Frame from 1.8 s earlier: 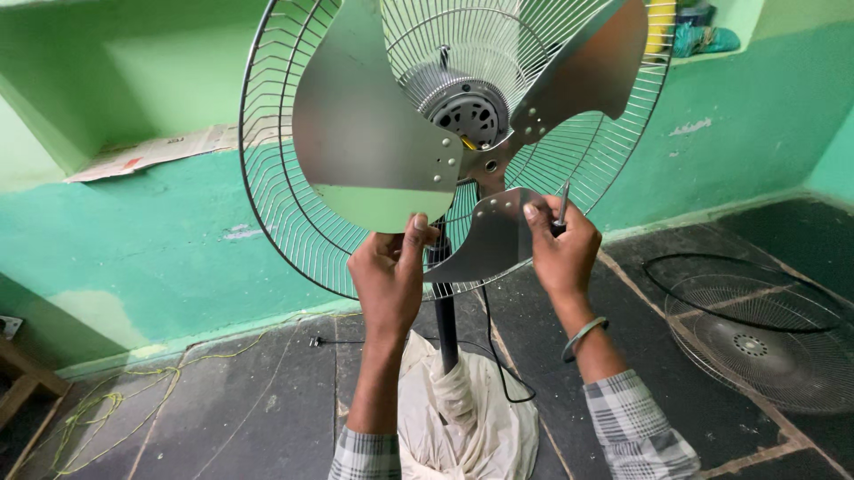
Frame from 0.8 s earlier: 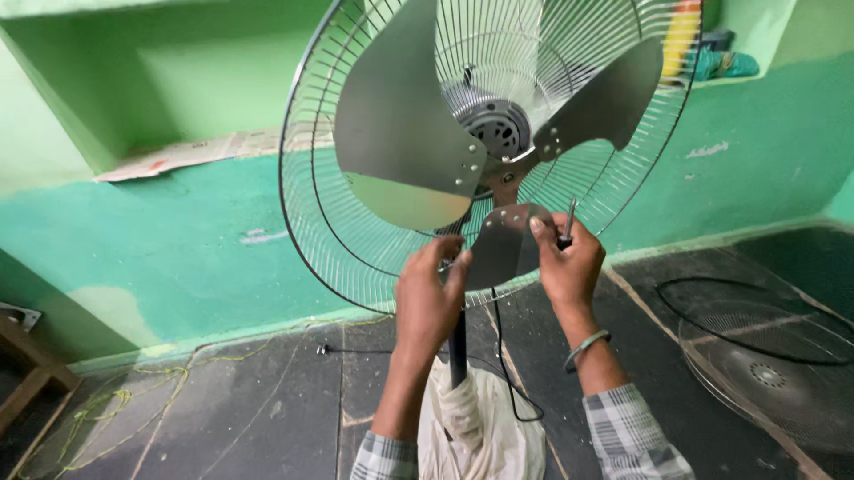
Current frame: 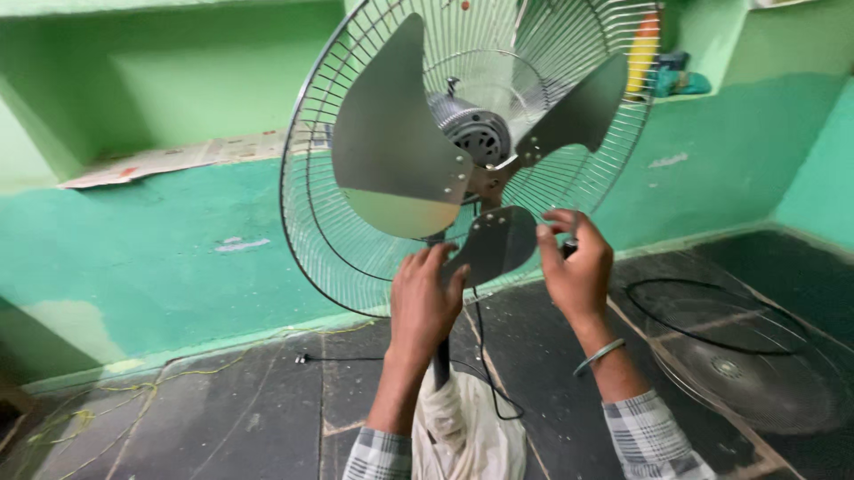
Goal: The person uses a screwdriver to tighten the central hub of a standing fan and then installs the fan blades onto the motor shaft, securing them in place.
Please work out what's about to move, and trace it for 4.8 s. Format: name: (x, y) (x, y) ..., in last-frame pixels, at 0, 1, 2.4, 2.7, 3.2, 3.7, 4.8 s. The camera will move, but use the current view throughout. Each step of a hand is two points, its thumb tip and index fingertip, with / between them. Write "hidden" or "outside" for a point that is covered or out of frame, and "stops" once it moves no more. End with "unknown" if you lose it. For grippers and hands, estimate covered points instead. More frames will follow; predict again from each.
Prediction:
three-blade metal fan propeller: (491, 183) (489, 211) (489, 211) (489, 211) (489, 211) (475, 205) (487, 199)
black-handled screwdriver: (568, 247) (559, 350) (551, 369) (547, 362) (573, 242) (523, 157) (562, 249)
standing fan with motor and rear wire guard: (471, 139) (467, 165) (467, 165) (467, 165) (467, 165) (456, 160) (467, 157)
left hand: (467, 270)/(455, 247) (491, 328)/(498, 321) (468, 331)/(468, 361) (466, 318)/(460, 359) (423, 287)/(377, 228) (400, 272)/(347, 213) (480, 291)/(448, 238)
right hand: (541, 226)/(548, 210) (557, 373)/(566, 337) (566, 401)/(567, 355) (560, 392)/(557, 349) (582, 261)/(581, 228) (535, 165)/(523, 143) (564, 264)/(568, 244)

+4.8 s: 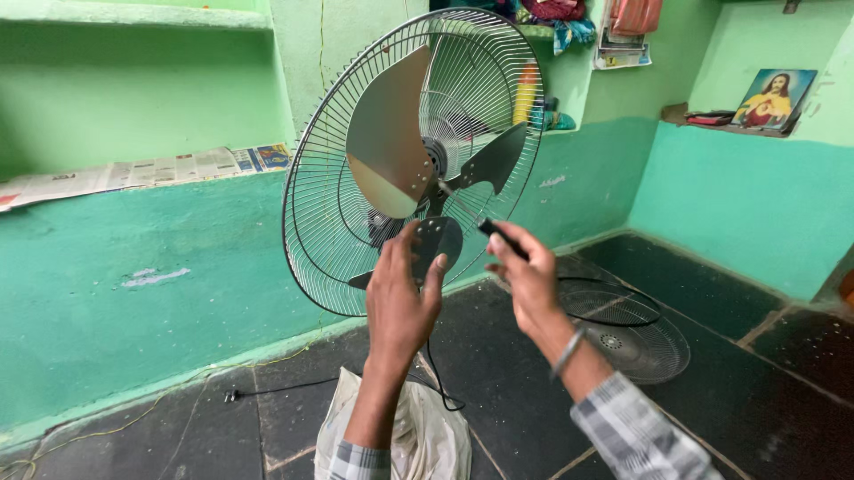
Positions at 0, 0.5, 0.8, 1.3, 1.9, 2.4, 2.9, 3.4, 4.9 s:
black-handled screwdriver: (491, 231) (471, 288) (492, 261) (498, 201) (466, 168) (463, 164) (455, 157) (445, 141) (466, 288)
left hand: (441, 258)/(413, 221) (440, 251)/(442, 233) (404, 237)/(383, 196) (401, 239)/(368, 188) (399, 250)/(372, 198) (399, 249)/(372, 200) (399, 249)/(372, 201) (397, 250)/(371, 201) (441, 280)/(440, 262)
right hand: (494, 241)/(494, 228) (463, 299)/(460, 277) (494, 272)/(483, 254) (493, 210)/(490, 199) (466, 180)/(458, 167) (467, 178)/(456, 169) (457, 173)/(447, 154) (434, 158)/(427, 144) (480, 299)/(459, 286)

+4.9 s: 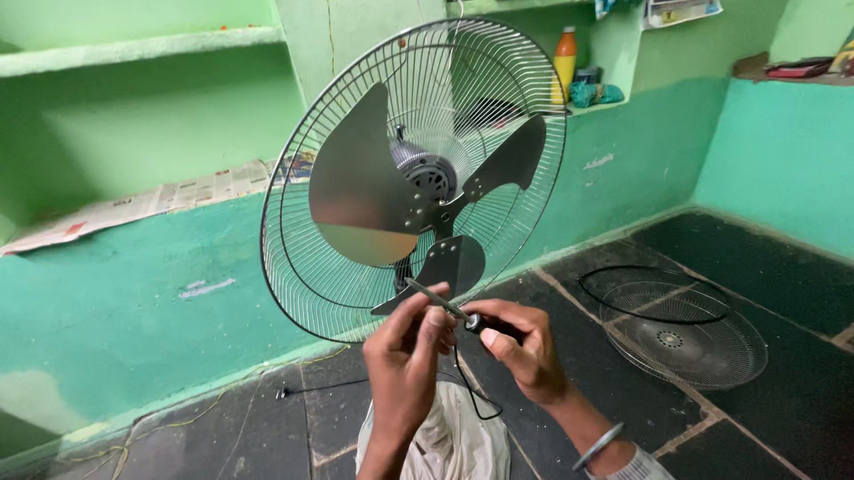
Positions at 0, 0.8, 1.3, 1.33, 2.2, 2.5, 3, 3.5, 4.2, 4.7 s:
black-handled screwdriver: (474, 321) (492, 325) (497, 326) (496, 325) (468, 178) (467, 142) (471, 139) (470, 140) (456, 140) (443, 165)
left hand: (442, 315)/(442, 293) (477, 334)/(475, 317) (470, 318)/(469, 312) (470, 318)/(469, 312) (394, 295)/(342, 245) stops
right hand: (490, 334)/(468, 316) (489, 344)/(487, 313) (492, 340)/(485, 314) (491, 337)/(485, 314) (471, 185)/(476, 177) (464, 192)/(476, 184) (478, 185)/(474, 178) (478, 187)/(473, 178) (470, 189)/(458, 178) (451, 174)/(437, 165)

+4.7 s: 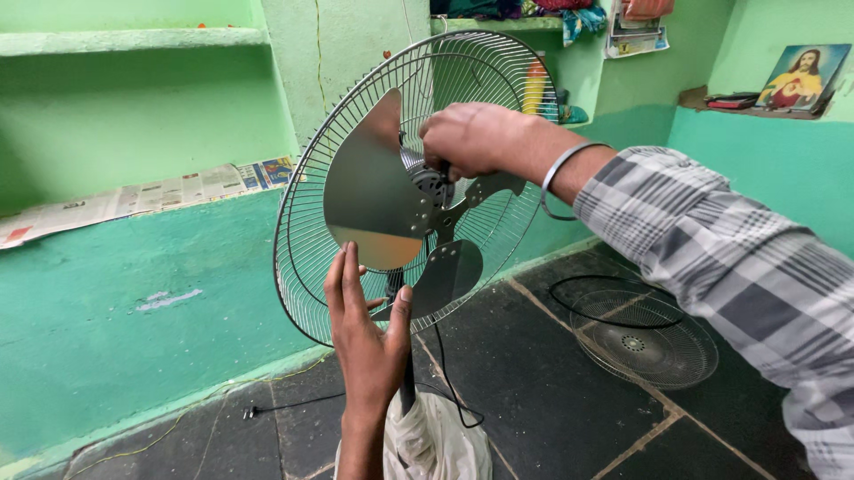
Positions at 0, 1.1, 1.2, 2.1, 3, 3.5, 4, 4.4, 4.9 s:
right hand: (451, 177)/(437, 168) (440, 186)/(445, 145) (445, 183)/(441, 145) (426, 166)/(436, 132) (442, 165)/(468, 139) (433, 168)/(455, 148) (452, 184)/(449, 156) (461, 182)/(465, 164) (455, 189)/(476, 165)

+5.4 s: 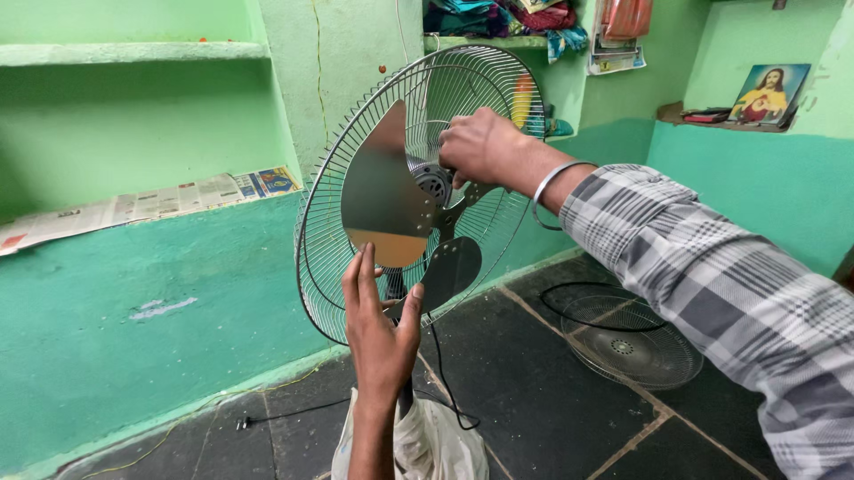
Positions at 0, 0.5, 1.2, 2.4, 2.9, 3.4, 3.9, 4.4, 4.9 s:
left hand: (416, 288)/(366, 243) (416, 289)/(366, 245) (417, 287)/(367, 244) (394, 302)/(367, 278) (398, 291)/(352, 246) (401, 287)/(356, 244) (411, 288)/(357, 242) stops

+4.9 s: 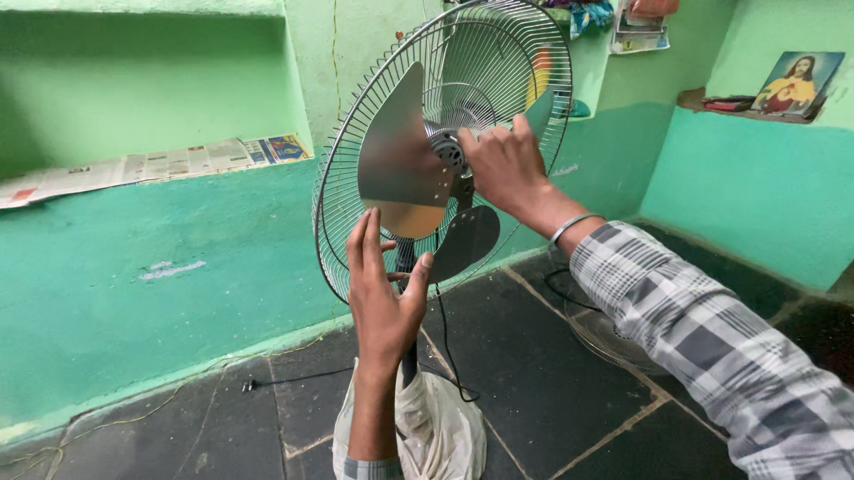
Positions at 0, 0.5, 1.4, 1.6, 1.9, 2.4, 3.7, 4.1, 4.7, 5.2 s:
right hand: (475, 155)/(473, 148) (465, 157)/(481, 140) (459, 148)/(480, 146) (458, 149)/(479, 146) (461, 153)/(476, 145) (463, 153)/(480, 142) (485, 154)/(481, 149) (465, 156)/(478, 148) (461, 154)/(481, 147) (479, 156)/(477, 146)

